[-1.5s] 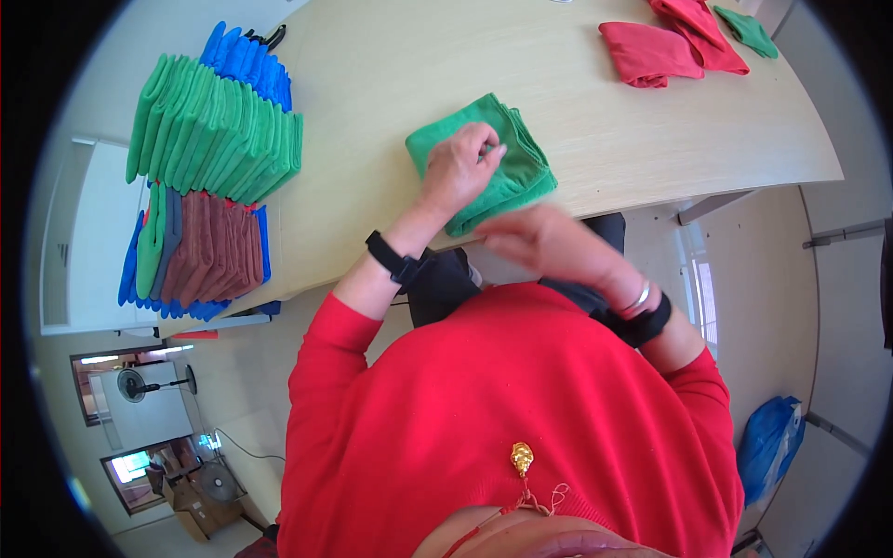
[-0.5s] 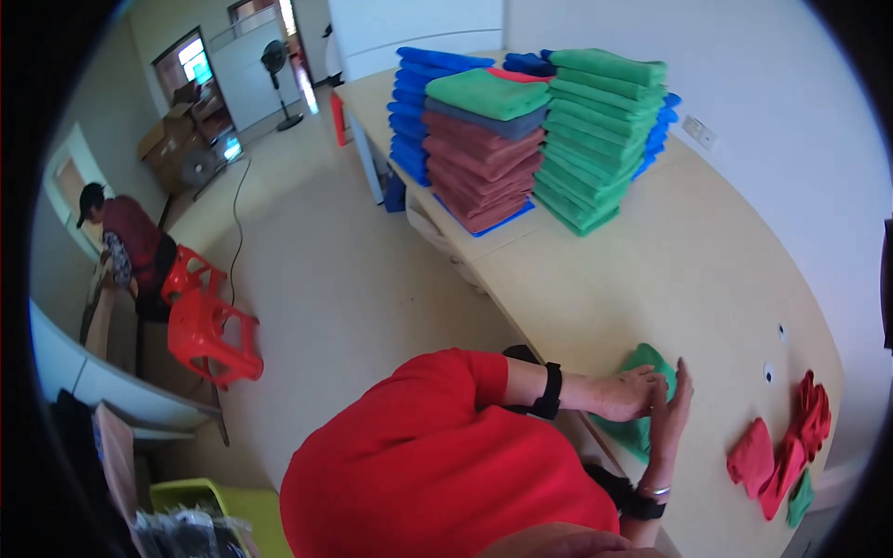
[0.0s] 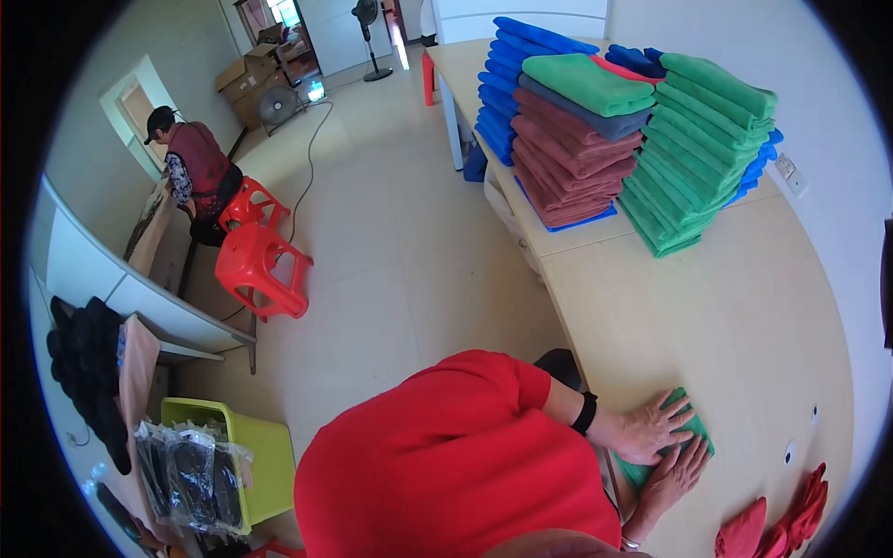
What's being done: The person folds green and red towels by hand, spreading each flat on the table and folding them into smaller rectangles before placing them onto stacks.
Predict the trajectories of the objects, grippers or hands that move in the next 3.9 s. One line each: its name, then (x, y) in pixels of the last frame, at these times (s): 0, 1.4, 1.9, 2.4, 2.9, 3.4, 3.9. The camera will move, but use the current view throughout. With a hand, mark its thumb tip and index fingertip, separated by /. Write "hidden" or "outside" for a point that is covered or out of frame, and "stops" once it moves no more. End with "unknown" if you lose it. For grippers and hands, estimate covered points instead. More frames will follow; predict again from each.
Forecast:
green towel: (666, 438) (650, 430) (592, 394) (590, 137) (590, 67) (562, 51) (562, 51)
left hand: (666, 461)/(690, 430) (633, 420)/(645, 384) (588, 376)/(590, 379) (576, 93)/(590, 94) (572, 46)/(572, 55) (519, 53)/(525, 43) (570, 298)/(569, 300)
right hand: (677, 448)/(699, 438) (668, 439)/(699, 435) (620, 396)/(654, 379) (647, 431)/(670, 415) (648, 432)/(664, 417) (639, 424)/(652, 410) (736, 547)/(752, 537)

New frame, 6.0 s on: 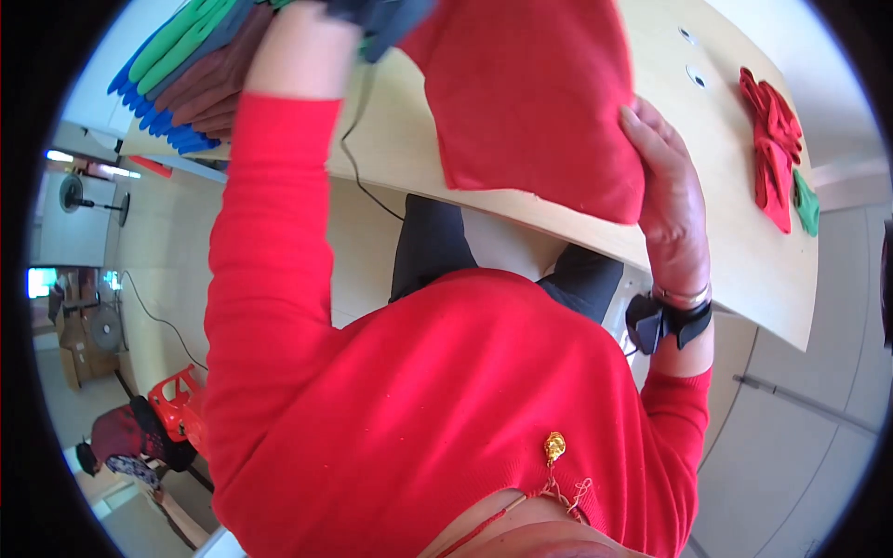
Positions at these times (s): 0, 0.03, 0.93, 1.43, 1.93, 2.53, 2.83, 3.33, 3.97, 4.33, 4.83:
red towel: (530, 91) (528, 90) (539, 146) (539, 139) (524, 135) (523, 134) (529, 135) (522, 135) (527, 130) (519, 135) (511, 137)
left hand: outside outside (511, 196)/(512, 151) (508, 194)/(513, 150) (428, 89)/(440, 54) (486, 174)/(484, 132) (485, 174)/(483, 133) (523, 102)/(517, 71) (474, 72)/(452, 51) (495, 74)/(481, 40) (441, 59)/(435, 34)
right hand: (620, 106)/(600, 100) (621, 108)/(603, 104) (527, 167)/(516, 129) (592, 91)/(598, 65) (612, 175)/(637, 150) (555, 149)/(567, 114) (600, 132)/(612, 104) (533, 98)/(530, 69) (572, 80)/(586, 59) (583, 88)/(599, 60) (597, 68)/(597, 48)

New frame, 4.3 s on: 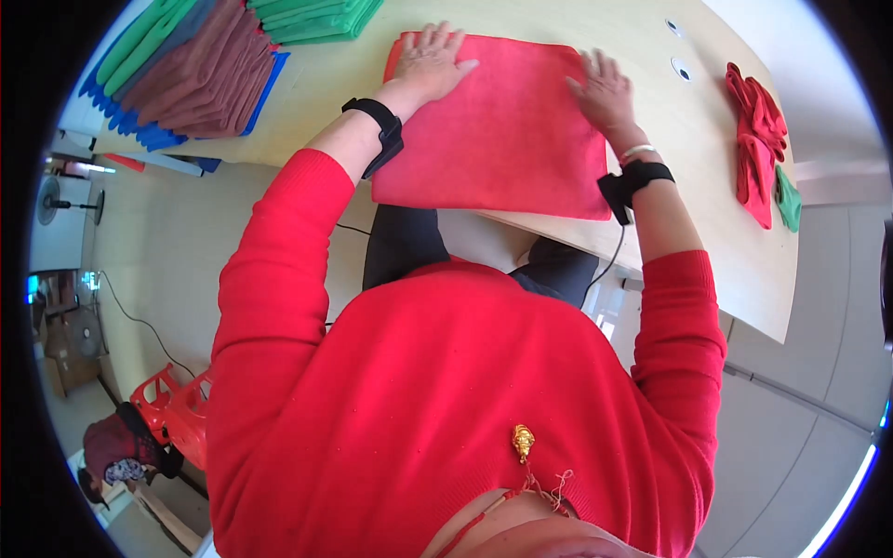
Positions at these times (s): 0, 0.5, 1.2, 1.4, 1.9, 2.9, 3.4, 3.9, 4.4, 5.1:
red towel: (495, 126) (487, 127) (494, 131) (488, 133) (497, 131) (492, 130) (490, 126) (528, 89) (613, 26) (591, 36)
left hand: (473, 62)/(460, 27) (417, 45)/(413, 20) (418, 47)/(412, 37) (425, 38)/(418, 27) (431, 40)/(418, 37) (424, 27)/(417, 32) (411, 24)/(405, 26) outside outside outside
right hand: (565, 79)/(583, 51) (581, 59)/(582, 38) (583, 62)/(570, 45) (575, 62)/(564, 45) (607, 74)/(595, 55) (599, 66)/(599, 66) (604, 64)/(600, 61) (704, 63)/(698, 53) (793, 81)/(788, 78) (772, 53)/(764, 46)

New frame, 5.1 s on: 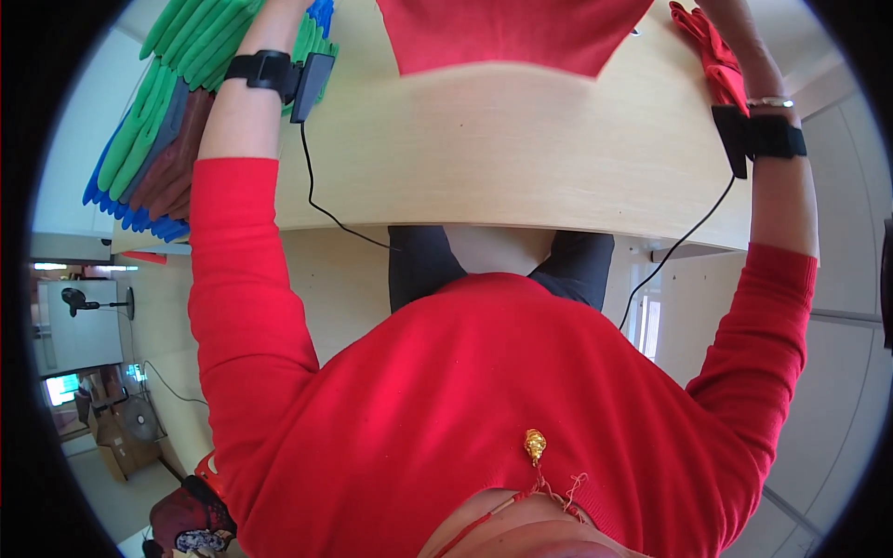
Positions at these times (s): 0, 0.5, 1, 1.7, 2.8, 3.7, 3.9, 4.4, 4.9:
red towel: (505, 28) (468, 122) (457, 142) (452, 118) (472, 128) (459, 137) (469, 135) (461, 141) (474, 136)
left hand: outside (359, 185)/(363, 179) (349, 219)/(349, 217) (364, 98)/(363, 102) (387, 138)/(380, 136) (358, 156)/(346, 138) (423, 142)/(422, 114) (408, 158)/(394, 128) (449, 119)/(449, 96)
right hand: outside (584, 193)/(579, 187) (587, 212)/(584, 208) (547, 74)/(549, 76) (582, 129)/(588, 118) (572, 134)/(574, 116) (435, 142)/(439, 112) (548, 147)/(562, 120) (567, 154)/(572, 130)

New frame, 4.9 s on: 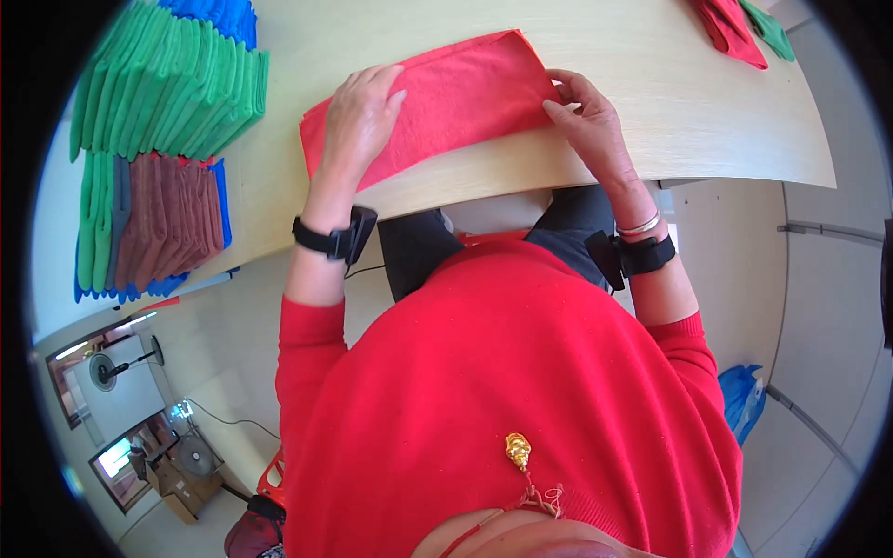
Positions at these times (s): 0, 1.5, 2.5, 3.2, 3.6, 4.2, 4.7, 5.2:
red towel: (435, 105) outside (444, 102) (448, 100) (446, 98) (449, 99) (446, 98) (446, 89)
left hand: (401, 94)/(394, 68) outside (450, 122)/(442, 79) (392, 110)/(362, 74) (394, 73)/(376, 46) (430, 47)/(415, 19) (379, 48)/(354, 29) (384, 57)/(365, 27)

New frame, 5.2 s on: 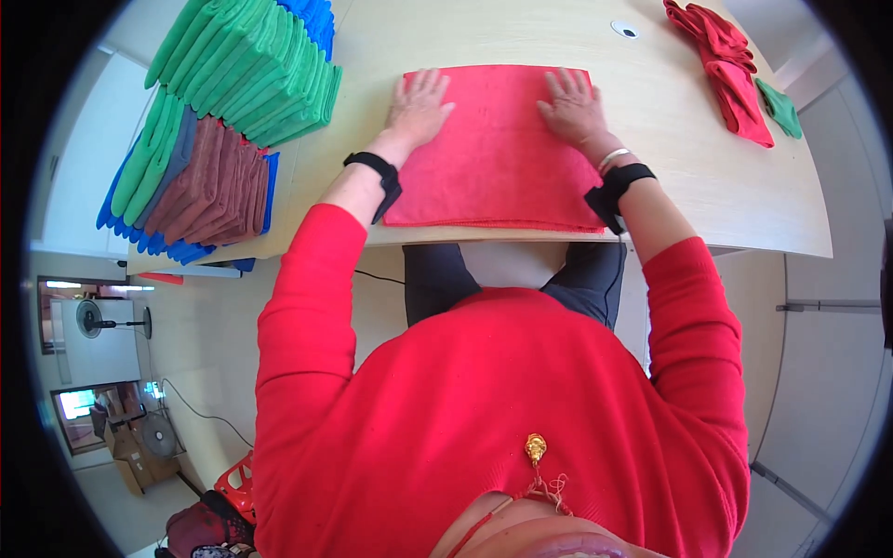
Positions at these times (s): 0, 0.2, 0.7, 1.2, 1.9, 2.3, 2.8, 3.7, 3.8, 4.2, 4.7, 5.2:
red towel: (494, 145) (499, 148) (492, 151) (496, 151) (500, 160) (504, 165) (503, 161) (502, 155) (489, 157) (508, 160) (495, 138) (497, 143)
left hand: (447, 104)/(436, 73) (501, 92)/(498, 63) (448, 90)/(427, 67) (486, 175)/(476, 140) (435, 188)/(415, 154) (451, 205)/(440, 169) (413, 227)/(404, 194) (416, 227)/(421, 212) (393, 236)/(403, 217) (381, 232)/(389, 214) (397, 114)/(400, 113) (406, 114)/(402, 111)
right hand: (539, 102)/(550, 72) (507, 93)/(513, 66) (513, 91)/(521, 64) (480, 173)/(486, 136) (588, 174)/(603, 143) (528, 196)/(533, 161) (607, 232)/(619, 198) (606, 245)/(601, 231) (593, 245)/(588, 232) (619, 232)/(613, 222) (592, 102)/(591, 102) (589, 113)/(594, 109)

